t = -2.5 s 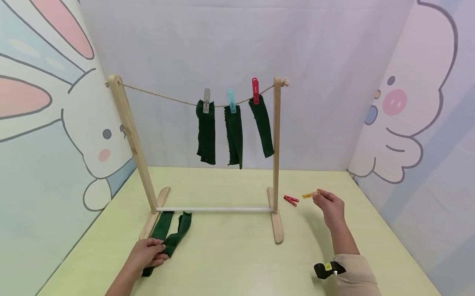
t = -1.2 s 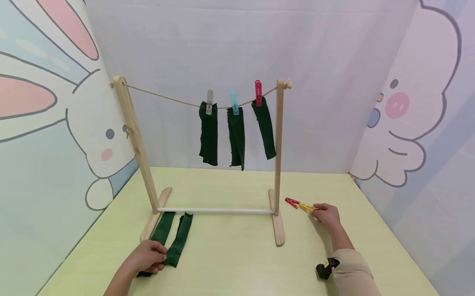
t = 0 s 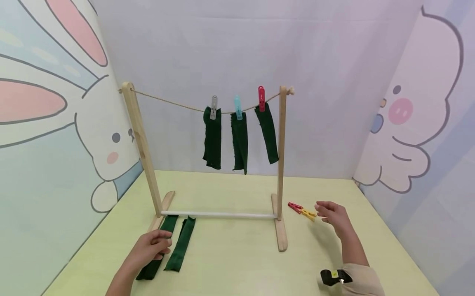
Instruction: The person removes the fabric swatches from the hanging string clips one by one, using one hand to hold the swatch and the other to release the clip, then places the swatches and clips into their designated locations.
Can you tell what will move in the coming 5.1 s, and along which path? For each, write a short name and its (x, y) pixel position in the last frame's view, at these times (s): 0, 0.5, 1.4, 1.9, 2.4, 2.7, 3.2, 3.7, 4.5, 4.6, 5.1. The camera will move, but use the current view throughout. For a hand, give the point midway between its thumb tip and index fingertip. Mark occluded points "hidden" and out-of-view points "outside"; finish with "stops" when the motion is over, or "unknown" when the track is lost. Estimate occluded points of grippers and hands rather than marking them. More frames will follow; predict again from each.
left hand: (168, 242) (176, 234) (188, 211) (192, 198) (194, 186) (196, 179) (199, 172) (202, 166) (206, 157) stops
right hand: (320, 205) (318, 201) (303, 195) (299, 186) (290, 176) (284, 171) (270, 165) (257, 159) (242, 135) (240, 132) (228, 119)

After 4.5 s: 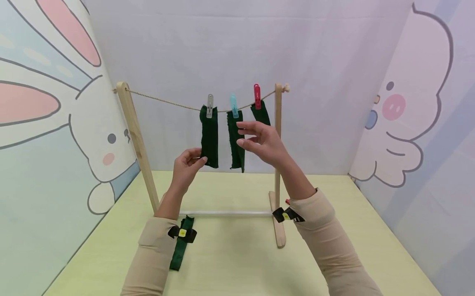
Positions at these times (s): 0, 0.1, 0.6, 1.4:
right hand: (239, 133) (237, 130) (224, 117) (207, 101)

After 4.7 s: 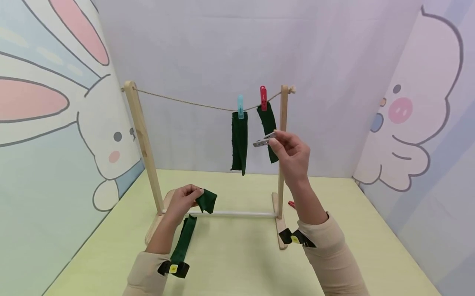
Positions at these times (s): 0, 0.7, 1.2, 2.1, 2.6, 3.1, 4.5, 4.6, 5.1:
gray clothespin: (263, 141) (277, 156) (282, 162) (295, 181) (302, 187) (309, 197) (303, 213) stops
dark green fabric swatch: (207, 201) (208, 208) (210, 211) (207, 231) (204, 234) (204, 232) (204, 237) stops
left hand: (200, 194) (202, 204) (204, 208) (199, 232) (190, 245) (189, 246) (189, 258) (188, 257) (192, 241)
right hand: (274, 136) (288, 154) (294, 161) (304, 180) (311, 186) (317, 195) (311, 217) (310, 218) (310, 222)

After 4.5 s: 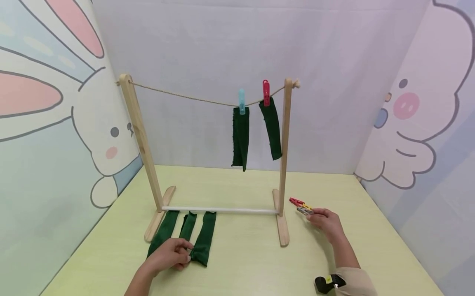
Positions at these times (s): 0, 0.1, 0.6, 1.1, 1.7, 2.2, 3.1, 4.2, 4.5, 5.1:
left hand: (189, 257) (188, 256) (193, 240) (198, 229) (205, 216) (210, 207) (216, 189) (224, 169) (227, 163) (238, 156)
right hand: (313, 215) (311, 216) (311, 220) (311, 222) (312, 213) (310, 199) (305, 179) (295, 153) (288, 145) (276, 124)

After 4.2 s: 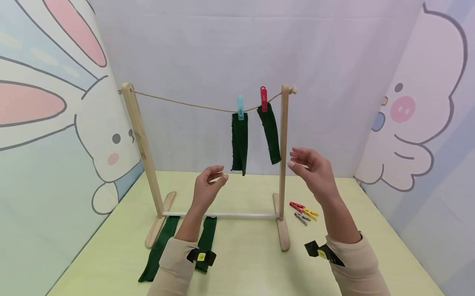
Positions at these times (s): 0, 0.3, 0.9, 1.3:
left hand: (224, 173) (226, 168) (237, 160) (241, 156)
right hand: (293, 157) (286, 149) (274, 128) (262, 117)

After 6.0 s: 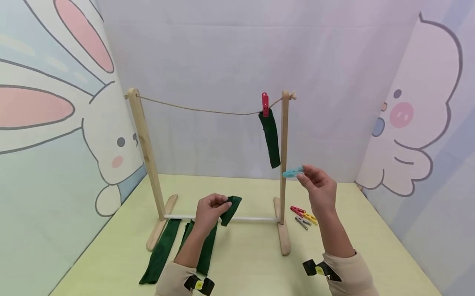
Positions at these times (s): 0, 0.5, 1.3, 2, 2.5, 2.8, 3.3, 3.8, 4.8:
light blue clothespin: (293, 173) (302, 185) (307, 202) (311, 217) (317, 223) (319, 225) (321, 226) (322, 228) (322, 230)
dark green fabric swatch: (231, 210) (228, 218) (230, 224) (227, 243) (225, 246) (229, 249) (226, 246) stops
left hand: (229, 205) (227, 213) (229, 222) (226, 246) (223, 252) (230, 255) (223, 252) (223, 254) (227, 234)
right hand: (303, 172) (312, 185) (316, 202) (319, 215) (325, 220) (329, 225) (332, 229) (332, 233) (332, 235)

